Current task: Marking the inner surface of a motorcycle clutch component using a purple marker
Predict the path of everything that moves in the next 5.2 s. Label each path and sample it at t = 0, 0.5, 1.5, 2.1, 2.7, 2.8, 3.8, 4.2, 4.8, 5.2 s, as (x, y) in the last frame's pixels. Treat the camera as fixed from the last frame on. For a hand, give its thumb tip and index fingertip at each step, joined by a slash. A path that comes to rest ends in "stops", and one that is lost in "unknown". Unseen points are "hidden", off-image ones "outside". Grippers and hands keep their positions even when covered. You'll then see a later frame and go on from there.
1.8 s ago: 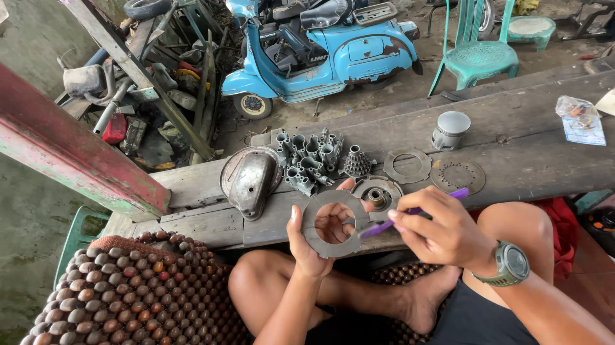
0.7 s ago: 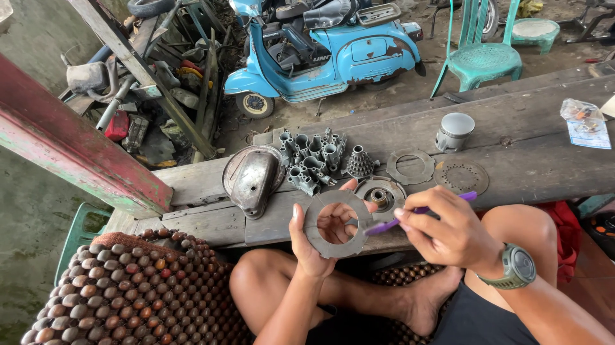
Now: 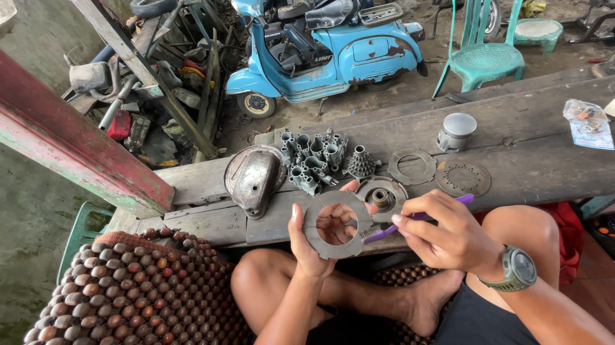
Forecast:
purple toothbrush: (415, 218) (419, 214) (418, 215) (417, 214) (428, 199) (429, 197) (425, 201) (429, 198) (420, 205) (422, 201)
ring-shaped metal clutch plate: (337, 224) (337, 224) (338, 225) (342, 223) (353, 228) (359, 231) (373, 234) (370, 231) (380, 233) (385, 233)
left hand: (290, 209)/(355, 183) (291, 209)/(355, 183) (289, 213)/(357, 185) (301, 212)/(359, 184) (312, 211)/(373, 197) (322, 211)/(377, 197) (339, 222)/(383, 192) (334, 222)/(377, 190) (350, 232)/(390, 199) (357, 234)/(391, 194)
right hand: (403, 223)/(403, 230) (405, 221)/(406, 228) (406, 223)/(404, 227) (405, 223)/(404, 226) (416, 205)/(416, 210) (417, 201)/(415, 206) (414, 203)/(411, 207) (418, 201)/(416, 205) (411, 207)/(410, 211) (413, 205)/(411, 212)

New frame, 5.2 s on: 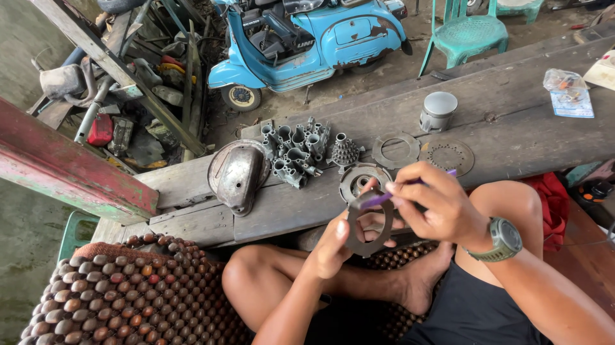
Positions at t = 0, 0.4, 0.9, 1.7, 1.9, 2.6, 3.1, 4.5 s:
purple toothbrush: (404, 188) (407, 186) (403, 192) (406, 187) (398, 198) (399, 199) (410, 185) (410, 187)
left hand: (341, 227)/(374, 183) (336, 223)/(374, 185) (341, 226)/(381, 193) (331, 226)/(374, 188) (338, 229)/(378, 191) (343, 235)/(373, 189) (332, 239)/(362, 183) (332, 222)/(376, 187)
right hand: (395, 193)/(393, 200) (396, 191)/(397, 196) (392, 197)/(395, 204) (396, 193)/(396, 195) (389, 198)/(390, 204) (389, 204)/(388, 206) (402, 188)/(401, 188) (398, 190)/(403, 198)

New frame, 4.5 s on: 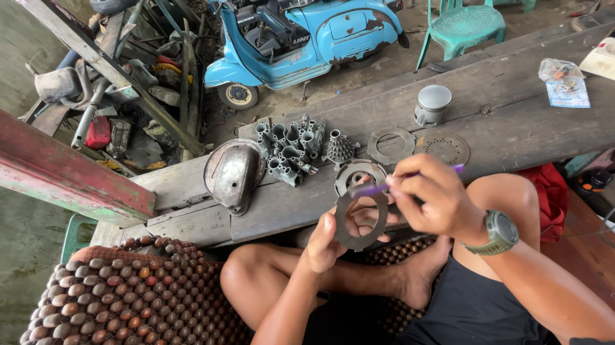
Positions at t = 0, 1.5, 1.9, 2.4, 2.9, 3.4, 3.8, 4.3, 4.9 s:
purple toothbrush: (406, 181) (403, 182) (403, 181) (396, 189) (394, 190) (399, 186) (396, 188) (402, 183) (399, 184)
ring-shaped metal clutch plate: (361, 217) (343, 209) (329, 207) (327, 205) stops
left hand: (328, 218)/(372, 181) (300, 211)/(351, 177) (289, 202)/(330, 164) (283, 203)/(324, 161) (281, 205)/(325, 164) (281, 204)/(319, 163) (282, 207)/(321, 160) (281, 207)/(310, 158) (279, 205)/(319, 160)
right hand: (394, 184)/(399, 192) (392, 186)/(393, 194) (392, 185)/(393, 193) (385, 197)/(386, 205) (383, 201)/(383, 209) (387, 194)/(386, 201) (385, 197)/(383, 202) (389, 190)/(390, 194) (388, 192)/(387, 199)

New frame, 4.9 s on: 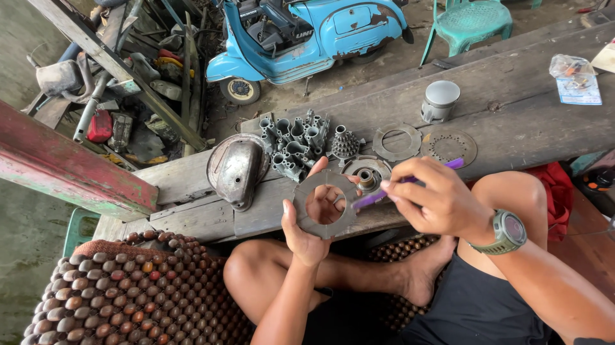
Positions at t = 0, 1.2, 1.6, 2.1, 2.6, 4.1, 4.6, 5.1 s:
purple toothbrush: (405, 183) (409, 180) (409, 177) (409, 178) (401, 184) (394, 191) (402, 183) (395, 192)
ring-shaped metal clutch plate: (326, 204) (335, 206) (353, 214) (357, 216) (355, 217) (364, 223) (347, 215) (364, 223)
left hand: (282, 204)/(323, 158) (296, 205)/(337, 170) (318, 201)/(364, 173) (324, 202)/(376, 185) (319, 204)/(368, 184) (341, 209)/(376, 187) (309, 209)/(356, 178) (332, 212)/(376, 200)
right hand: (392, 192)/(392, 198) (398, 185)/(398, 193) (399, 179)/(396, 186) (397, 181)/(397, 188) (391, 187)/(389, 196) (380, 193)/(380, 198) (391, 186)/(391, 192) (382, 193)/(382, 198)

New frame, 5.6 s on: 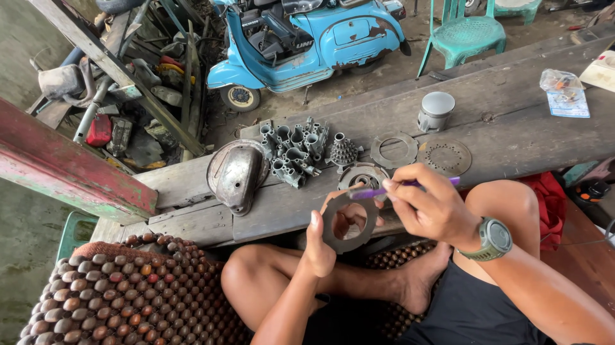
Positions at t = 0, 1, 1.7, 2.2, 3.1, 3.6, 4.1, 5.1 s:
purple toothbrush: (402, 187) (425, 154) (413, 159) (395, 161) (387, 164) (387, 165) (406, 156) (402, 178)
ring-shaped metal clutch plate: (349, 220) (325, 200) (377, 180) (367, 182) (360, 182) stops
left hand: (311, 214)/(362, 190) (340, 207)/(318, 164) (379, 224)/(336, 163) (369, 222)/(336, 171) (372, 214)/(333, 179) (373, 214)/(334, 178) (373, 215)/(332, 174) (373, 219)/(346, 189)
right hand: (393, 189)/(389, 195) (428, 153)/(419, 143) (394, 164)/(389, 153) (384, 168)/(378, 155) (377, 170)/(373, 158) (382, 172)/(377, 164) (399, 160)/(390, 152) (384, 181)/(380, 179)

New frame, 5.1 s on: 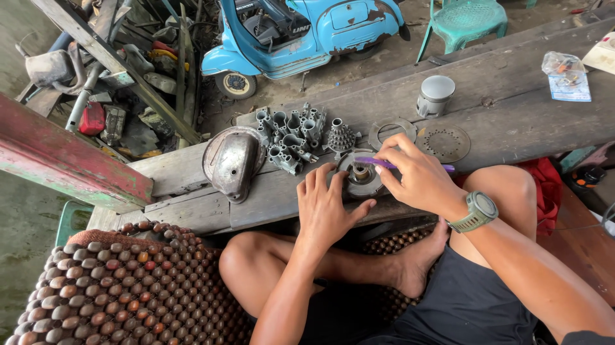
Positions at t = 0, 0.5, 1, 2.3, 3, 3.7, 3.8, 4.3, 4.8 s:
purple toothbrush: (401, 165) (397, 165) (397, 163) (405, 119) (435, 121) (399, 201) (395, 204) (407, 182) (399, 163)
ring-shaped metal clutch plate: (392, 135) (392, 135) (392, 135) (392, 133) (399, 144) (355, 170) (353, 174) (337, 185) (344, 193)
left hand: (372, 207)/(344, 177) (369, 210)/(344, 179) (369, 209)/(345, 181) (375, 209)/(351, 168) (375, 205)/(349, 162) (340, 190)/(337, 152) (339, 189)/(336, 150) (304, 195)/(326, 146) (307, 197)/(347, 154)
right hand: (383, 168)/(378, 166) (383, 166)/(373, 157) (388, 162)/(374, 152) (391, 150)/(402, 110) (419, 134)/(414, 118) (379, 186)/(369, 185) (375, 191)/(366, 190) (402, 198)/(397, 161) (393, 164)/(390, 160)

